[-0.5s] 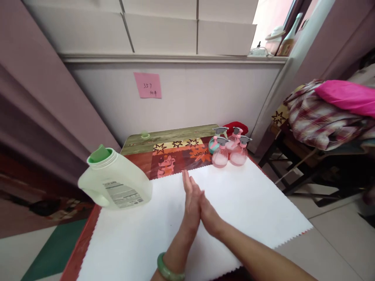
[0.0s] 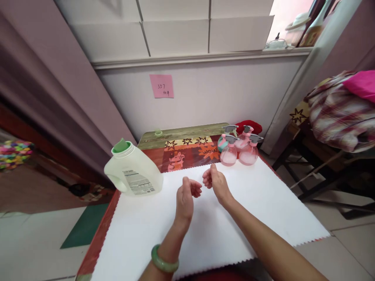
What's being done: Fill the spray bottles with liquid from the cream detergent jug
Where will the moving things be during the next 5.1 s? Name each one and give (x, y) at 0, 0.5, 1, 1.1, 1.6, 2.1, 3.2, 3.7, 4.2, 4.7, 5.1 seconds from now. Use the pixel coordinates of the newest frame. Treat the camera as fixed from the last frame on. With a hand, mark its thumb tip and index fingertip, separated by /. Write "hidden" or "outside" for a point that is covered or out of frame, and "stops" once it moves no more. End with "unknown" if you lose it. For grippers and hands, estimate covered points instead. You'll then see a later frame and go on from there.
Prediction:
cream detergent jug: (135, 172) (135, 172) (135, 172) (135, 172) (135, 172) (136, 172) (173, 150) (175, 153) stops
left hand: (186, 177)/(202, 188) (194, 176)/(182, 153) (189, 165)/(180, 143) (188, 164)/(180, 142) (189, 170)/(184, 146) (122, 178)/(113, 169) (189, 164)/(188, 163) (152, 190)/(137, 184) (155, 187)/(142, 180) (151, 184)/(136, 180) (160, 177)/(150, 172)
right hand: (211, 166)/(203, 180) (200, 169)/(201, 147) (208, 159)/(200, 137) (209, 157)/(201, 136) (204, 169)/(205, 151) (211, 188)/(211, 190) (212, 190)/(212, 191) (237, 187)/(240, 174) (245, 192)/(251, 176) (241, 181)/(248, 168) (223, 159)/(241, 150)

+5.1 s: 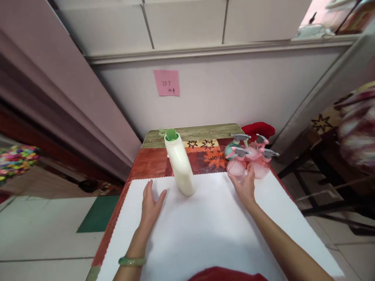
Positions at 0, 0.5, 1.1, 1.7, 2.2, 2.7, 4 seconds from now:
cream detergent jug: (180, 165) (180, 165) (190, 176) (186, 179) (187, 182) stops
translucent pink spray bottle: (236, 167) (236, 167) (236, 167) (236, 167) (235, 165) (235, 185) (214, 196)
pink and grey spray head: (240, 152) (240, 152) (240, 152) (240, 152) (237, 151) (240, 149) (199, 147)
left hand: (164, 190)/(154, 182) (169, 171)/(170, 172) (178, 184)/(163, 167) (179, 187)/(162, 171) (171, 190)/(154, 177) (196, 197)/(198, 186) (197, 163)/(210, 163)
right hand: (231, 174)/(252, 164) (208, 200)/(216, 181) (206, 184)/(206, 178) (207, 188)/(210, 172) (226, 168)/(246, 160) (240, 194)/(238, 171) (228, 190)/(202, 194)

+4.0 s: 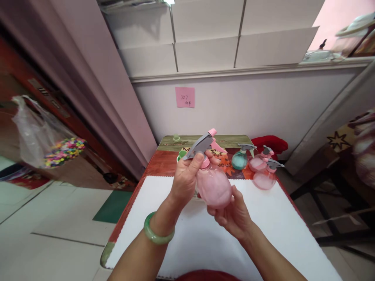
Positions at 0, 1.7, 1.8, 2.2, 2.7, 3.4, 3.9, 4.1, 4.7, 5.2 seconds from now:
translucent pink spray bottle: (214, 187) (235, 180) (233, 178) (221, 165) (210, 160) (209, 160) (206, 157) (206, 156) (204, 155) (196, 148)
pink and grey spray head: (205, 145) (123, 161) (134, 173) (155, 187) (153, 186) (155, 186) stops
left hand: (201, 153)/(211, 155) (116, 167)/(129, 163) (130, 177)/(138, 174) (154, 190)/(157, 193) (153, 190)/(157, 190) (153, 189)/(159, 189) stops
right hand: (227, 184)/(206, 187) (231, 195)/(243, 174) unknown

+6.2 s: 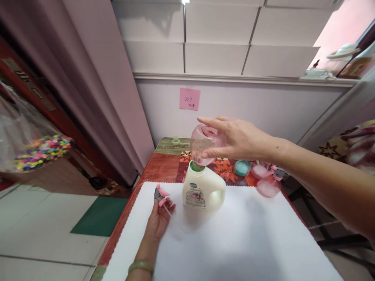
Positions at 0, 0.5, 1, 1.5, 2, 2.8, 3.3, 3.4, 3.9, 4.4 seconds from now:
translucent pink spray bottle: (206, 144) (208, 144) (210, 145) (224, 151) (239, 214) (230, 245) (220, 267) (221, 268) (219, 275) (211, 271)
pink and grey spray head: (160, 194) (160, 194) (160, 194) (160, 194) (142, 176) (176, 193) (181, 217) (180, 218) (185, 223) (178, 217)
left hand: (158, 198)/(164, 198) (157, 198)/(163, 197) (157, 198)/(164, 198) (157, 198)/(163, 197) (137, 183)/(147, 180) (172, 201)/(182, 202) (179, 226)/(188, 221) (179, 227)/(189, 221) (181, 237)/(196, 236) (175, 230)/(188, 231)
right hand: (201, 156)/(199, 122) (203, 157)/(200, 125) (205, 159)/(201, 122) (226, 159)/(227, 130) (251, 226)/(249, 194) (232, 278)/(245, 231) outside/(242, 268) (214, 276)/(239, 276) (231, 249)/(205, 260) outside/(226, 247)

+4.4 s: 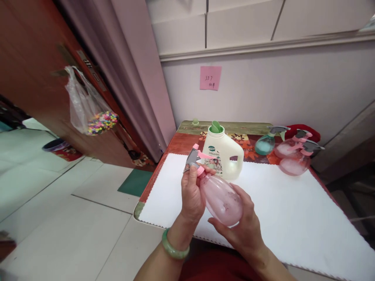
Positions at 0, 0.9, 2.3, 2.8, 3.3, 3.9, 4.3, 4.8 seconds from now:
translucent pink spray bottle: (221, 200) (218, 196) (193, 139) stops
pink and grey spray head: (196, 157) (195, 156) (205, 139) hidden hidden hidden hidden hidden
translucent pink spray bottle: (295, 163) (295, 163) (295, 163) (293, 159) (281, 171) (236, 204) (234, 191) (231, 191)
pink and grey spray head: (311, 147) (311, 147) (311, 147) (308, 146) (309, 135) (228, 148) (217, 144) (214, 144)
left hand: (193, 164)/(203, 168) (191, 163)/(200, 162) (190, 143)/(195, 132) unknown
right hand: (212, 219)/(237, 187) (215, 217)/(226, 187) (254, 182)/(256, 182) (281, 155)/(308, 158) (278, 177)/(286, 159) (251, 184)/(211, 203) (235, 205)/(238, 180) (248, 190)/(225, 182)

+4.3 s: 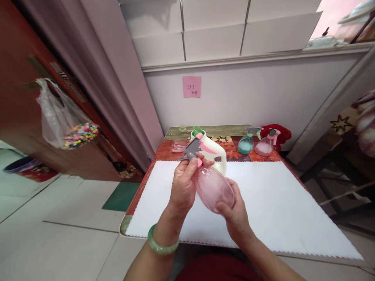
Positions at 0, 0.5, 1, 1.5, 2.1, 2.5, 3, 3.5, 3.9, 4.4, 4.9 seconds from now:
translucent pink spray bottle: (215, 190) (213, 190) (227, 188) (228, 135) (220, 130) (216, 123) (207, 114) (201, 111) (202, 111) (204, 111) (226, 130)
pink and grey spray head: (195, 148) (192, 148) (134, 147) (167, 174) (169, 173) stops
left hand: (196, 157)/(202, 158) (191, 156)/(199, 156) (134, 154)/(142, 150) (169, 179)/(171, 177) stops
right hand: (216, 202)/(220, 180) (228, 187)/(209, 183) (226, 200)/(237, 178) (229, 145)/(236, 124) (226, 135)/(224, 119) (222, 127)/(223, 108) (208, 115)/(205, 97) (198, 111)/(197, 95) (199, 111)/(197, 95) (201, 111)/(200, 95) (235, 122)/(229, 123)

